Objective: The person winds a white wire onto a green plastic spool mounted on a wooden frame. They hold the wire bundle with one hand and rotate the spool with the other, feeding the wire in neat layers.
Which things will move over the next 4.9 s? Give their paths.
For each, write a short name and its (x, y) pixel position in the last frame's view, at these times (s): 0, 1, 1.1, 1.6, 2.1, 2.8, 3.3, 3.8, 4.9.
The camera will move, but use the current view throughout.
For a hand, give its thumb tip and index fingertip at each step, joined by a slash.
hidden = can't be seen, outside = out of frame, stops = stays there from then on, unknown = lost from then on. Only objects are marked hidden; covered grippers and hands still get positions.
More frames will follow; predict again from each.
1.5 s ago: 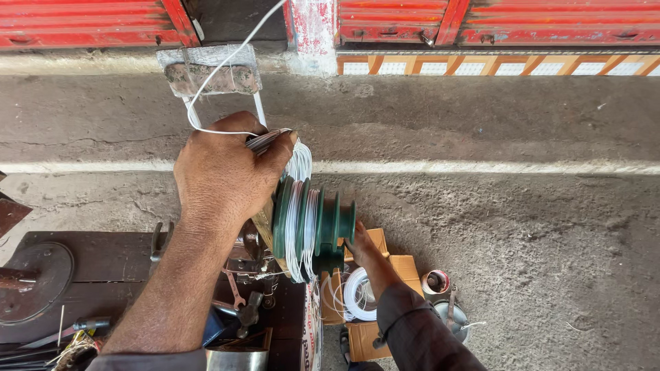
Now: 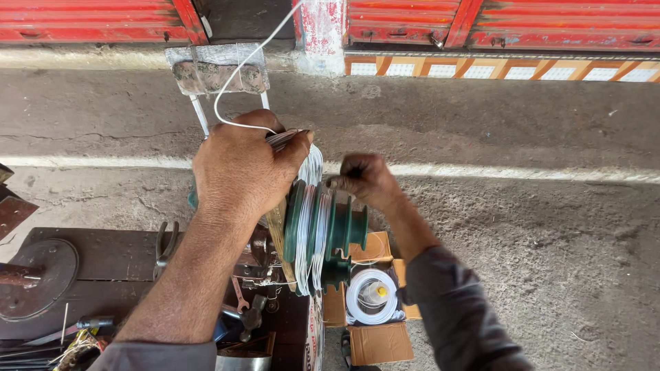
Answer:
right hand: (333, 179)/(342, 180) (342, 180)/(357, 173) (338, 180)/(348, 185) (318, 317)/(329, 323) (338, 167)/(347, 173) (325, 296)/(339, 302) (348, 213)/(340, 211) (328, 312)/(345, 315) (329, 305)/(340, 312)

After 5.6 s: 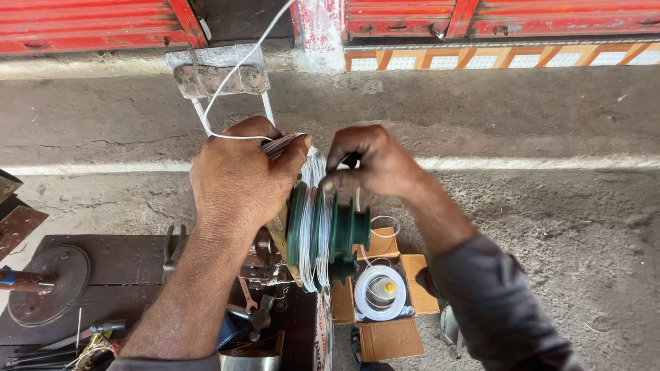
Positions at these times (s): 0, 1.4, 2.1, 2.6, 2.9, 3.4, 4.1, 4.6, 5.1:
right hand: (326, 183)/(336, 174) (342, 230)/(338, 227) (342, 203)/(361, 193) (339, 279)/(340, 281) (331, 319)/(342, 325) (344, 202)/(339, 205) (329, 225)/(354, 213) (341, 270)/(337, 270) (340, 251)/(341, 261)

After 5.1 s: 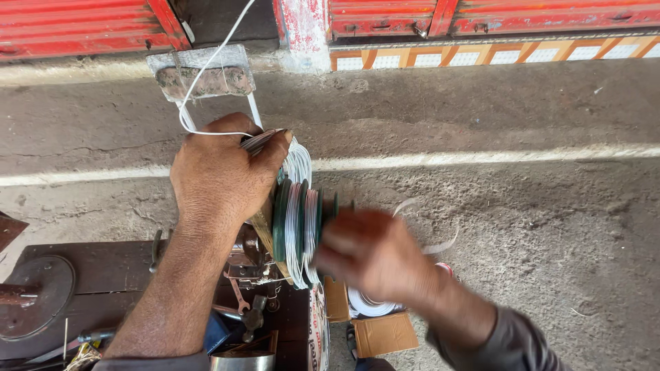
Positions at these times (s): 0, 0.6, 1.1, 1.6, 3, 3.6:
right hand: (326, 245)/(327, 255) (332, 257)/(333, 257) (328, 261)/(333, 273) (330, 230)/(329, 226) (322, 312)/(332, 316) (327, 187)/(327, 195)

